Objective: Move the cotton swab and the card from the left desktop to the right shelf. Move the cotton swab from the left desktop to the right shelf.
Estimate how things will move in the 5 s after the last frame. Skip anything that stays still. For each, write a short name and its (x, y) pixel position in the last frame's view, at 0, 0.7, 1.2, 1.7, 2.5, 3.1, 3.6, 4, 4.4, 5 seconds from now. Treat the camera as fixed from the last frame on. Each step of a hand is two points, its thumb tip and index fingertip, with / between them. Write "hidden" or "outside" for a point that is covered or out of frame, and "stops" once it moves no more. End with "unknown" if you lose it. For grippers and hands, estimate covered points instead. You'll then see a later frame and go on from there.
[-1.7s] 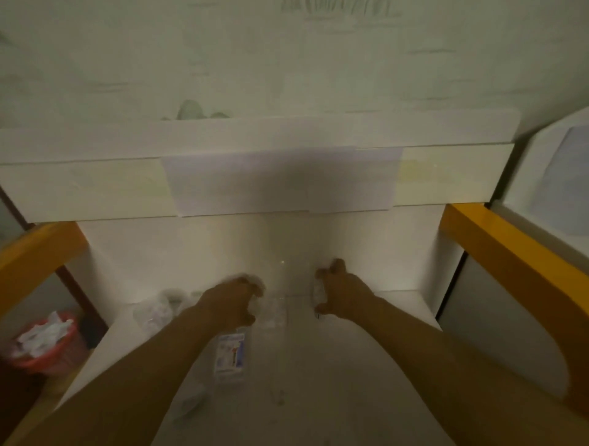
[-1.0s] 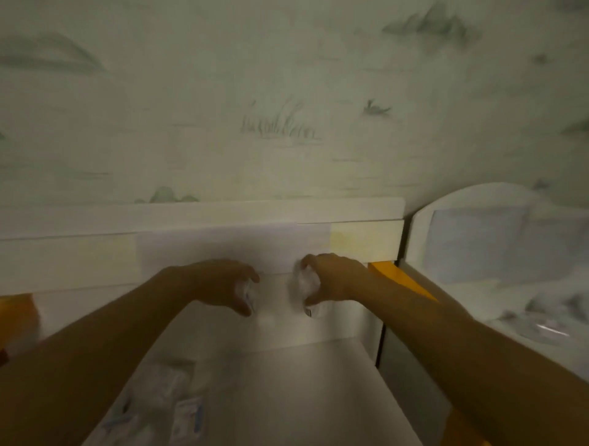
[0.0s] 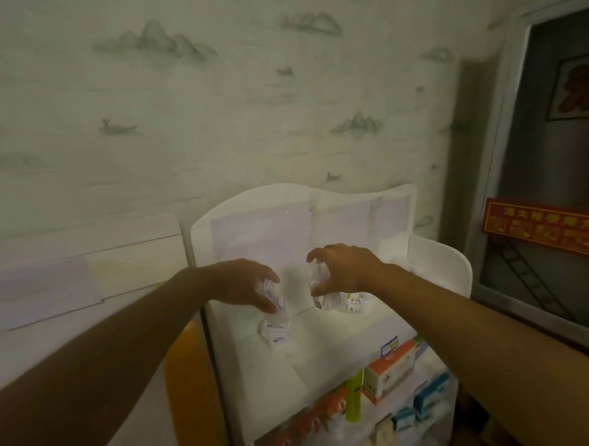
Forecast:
small clear card box with blue-white label: (271, 297) hidden hidden (246, 337) (246, 337) (246, 337) (246, 337) (246, 337) hidden hidden
plastic bag of cotton swabs: (321, 284) (349, 303) (333, 294) (359, 274) (399, 286) stops
right hand: (308, 292)/(306, 257) (340, 309)/(335, 283) (325, 298)/(321, 276) (357, 282)/(347, 262) (397, 291)/(388, 272) (392, 271)/(386, 254) (329, 244)/(322, 234) (256, 252)/(249, 235) (98, 347)/(98, 317) outside

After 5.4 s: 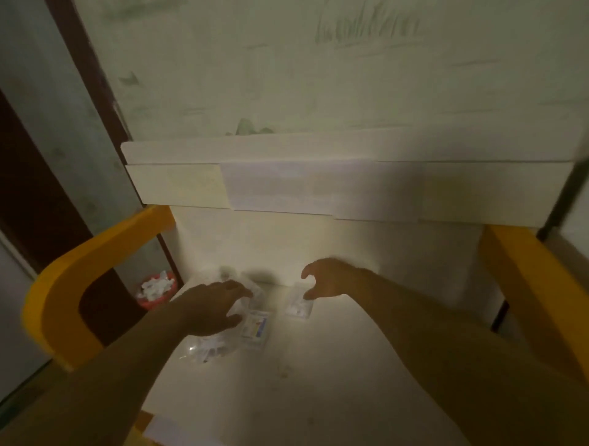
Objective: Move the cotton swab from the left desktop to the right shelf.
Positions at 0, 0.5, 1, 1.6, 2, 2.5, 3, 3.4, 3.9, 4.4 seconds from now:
plastic bag of cotton swabs: (248, 292) (253, 295) (250, 279) (342, 241) (507, 234) outside outside outside outside outside
small clear plastic card box: (299, 304) (295, 301) (301, 300) (417, 242) outside hidden hidden outside outside outside
left hand: (246, 314)/(256, 289) (241, 308)/(267, 276) (245, 294)/(269, 263) (336, 266)/(369, 227) (490, 271)/(533, 208) outside outside outside outside outside
right hand: (302, 296)/(302, 274) (288, 322)/(295, 290) (294, 317)/(302, 281) (408, 263)/(414, 214) outside unknown

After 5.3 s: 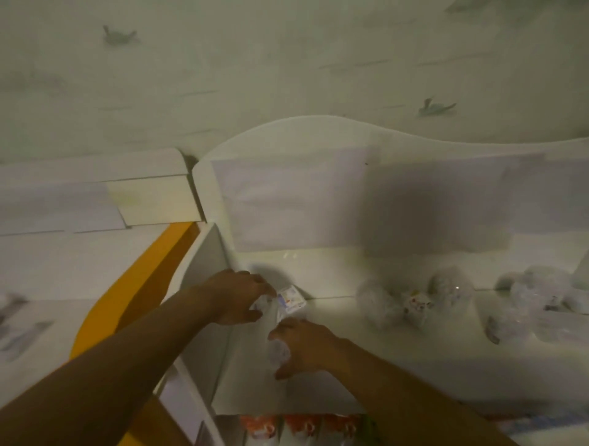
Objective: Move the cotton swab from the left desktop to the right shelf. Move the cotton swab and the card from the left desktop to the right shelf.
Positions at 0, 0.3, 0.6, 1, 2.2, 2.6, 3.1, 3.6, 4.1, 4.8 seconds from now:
plastic bag of cotton swabs: hidden hidden hidden hidden outside outside outside outside (119, 284) (269, 291)
small clear card box with blue-white label: (15, 341) (15, 341) (15, 341) (15, 341) (15, 341) (3, 345) (7, 323) (53, 258) (236, 316) (324, 342)
left hand: (268, 310)/(280, 286) (263, 301)/(275, 276) (270, 273)/(284, 250) (193, 257)/(209, 228) outside outside outside outside (113, 320)/(151, 234) (260, 316)/(284, 264)
right hand: (273, 378)/(268, 333) (269, 364)/(268, 321) (301, 283)/(300, 265) (262, 228)/(258, 210) outside outside outside/(4, 302) (7, 291)/(49, 235) (172, 367)/(227, 276) (297, 368)/(321, 311)

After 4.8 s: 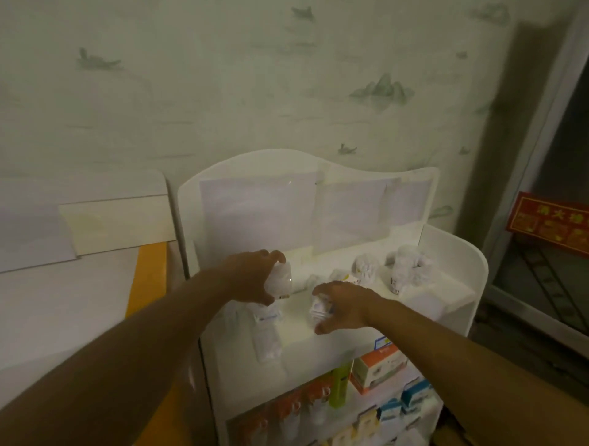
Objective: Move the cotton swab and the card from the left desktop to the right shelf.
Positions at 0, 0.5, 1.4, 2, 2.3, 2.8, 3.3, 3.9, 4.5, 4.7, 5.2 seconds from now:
plastic bag of cotton swabs: (279, 280) (271, 271) (308, 261) (384, 251) (383, 272) (346, 294) (344, 310) (347, 305) stops
small clear card box with blue-white label: (320, 310) (263, 332) stops
left hand: (276, 301)/(284, 258) (270, 284)/(278, 247) (308, 274)/(312, 244) (395, 258)/(394, 234) (398, 276)/(397, 253) (371, 298)/(360, 271) (364, 316)/(352, 279) (372, 309)/(358, 280) (272, 259)/(271, 237) (204, 258)/(202, 233) outside
right hand: (314, 329)/(312, 289) (259, 355)/(254, 316) (340, 265)/(339, 253) (439, 239)/(433, 232) (439, 246)/(432, 239) (390, 254)/(381, 248) (372, 273)/(363, 265) (370, 275)/(359, 264) (317, 238)/(305, 216) (263, 242)/(252, 211) (67, 333)/(68, 290)

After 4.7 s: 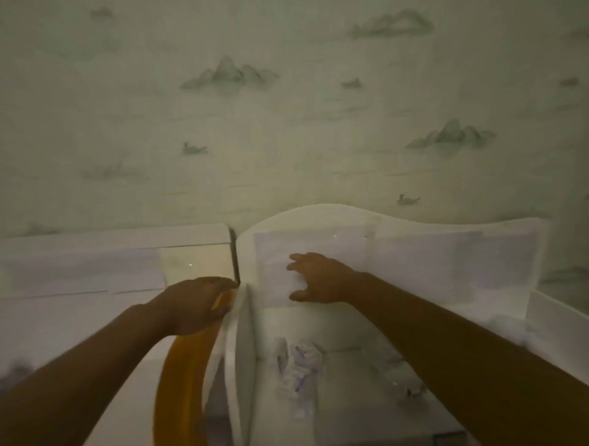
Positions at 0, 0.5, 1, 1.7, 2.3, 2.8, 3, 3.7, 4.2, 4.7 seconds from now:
plastic bag of cotton swabs: hidden (5, 380) (5, 380) (5, 380) outside (55, 318) (76, 319) (239, 319) (306, 344) (289, 312)
small clear card box with blue-white label: hidden hidden hidden outside outside (51, 327) (83, 307) (281, 341) (351, 389) (290, 365)
left hand: (234, 303)/(240, 280) (54, 386)/(76, 351) outside outside outside (21, 336)/(45, 306) (47, 325)/(69, 296) (227, 332)/(247, 287) (302, 360)/(318, 326) (290, 322)/(301, 293)
right hand: (288, 294)/(286, 263) (130, 347)/(142, 314) (69, 338)/(79, 323) (12, 363)/(27, 351) outside (47, 344)/(74, 312) (79, 321)/(104, 291) (268, 360)/(290, 316) (338, 406)/(350, 365) (284, 377)/(292, 346)

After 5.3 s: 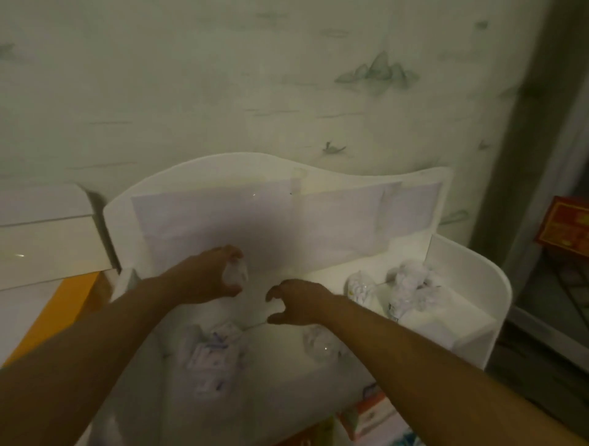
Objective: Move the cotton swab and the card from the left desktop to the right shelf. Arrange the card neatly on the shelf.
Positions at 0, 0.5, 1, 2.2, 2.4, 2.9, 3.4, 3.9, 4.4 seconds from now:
small clear card box with blue-white label: (188, 344) (188, 344) (188, 344) (188, 344) (188, 344) (188, 344) (188, 344) (196, 342) (241, 324)
small clear plastic card box: hidden hidden hidden hidden hidden hidden hidden (229, 407) (277, 381)
small clear card box with blue-white label: (211, 382) (211, 382) (211, 382) (211, 382) (211, 382) (211, 382) (211, 382) (215, 391) (264, 371)
plastic bag of cotton swabs: (236, 274) (342, 280) (387, 285) (422, 277) (425, 285) hidden hidden hidden hidden
small clear card box with blue-white label: (211, 357) (211, 357) (211, 357) (211, 357) (211, 357) (211, 357) (211, 357) (219, 358) (265, 341)
small clear card box with blue-white label: (225, 335) (225, 335) (225, 335) (225, 335) (225, 335) (225, 335) (225, 335) (220, 331) (261, 317)
left hand: (243, 289)/(243, 252) (344, 294)/(347, 263) (389, 297)/(394, 272) (412, 288)/(407, 268) (373, 280)/(370, 258) (251, 321)/(246, 298) (216, 345)/(191, 332) (222, 351)/(188, 331) (268, 331)/(234, 316)
right hand: (266, 318)/(266, 295) (384, 296)/(377, 280) (435, 282)/(432, 272) (435, 277)/(425, 263) (412, 269)/(399, 249) (330, 297)/(315, 280) (274, 338)/(261, 315) (232, 377)/(218, 332) (272, 354)/(257, 317)

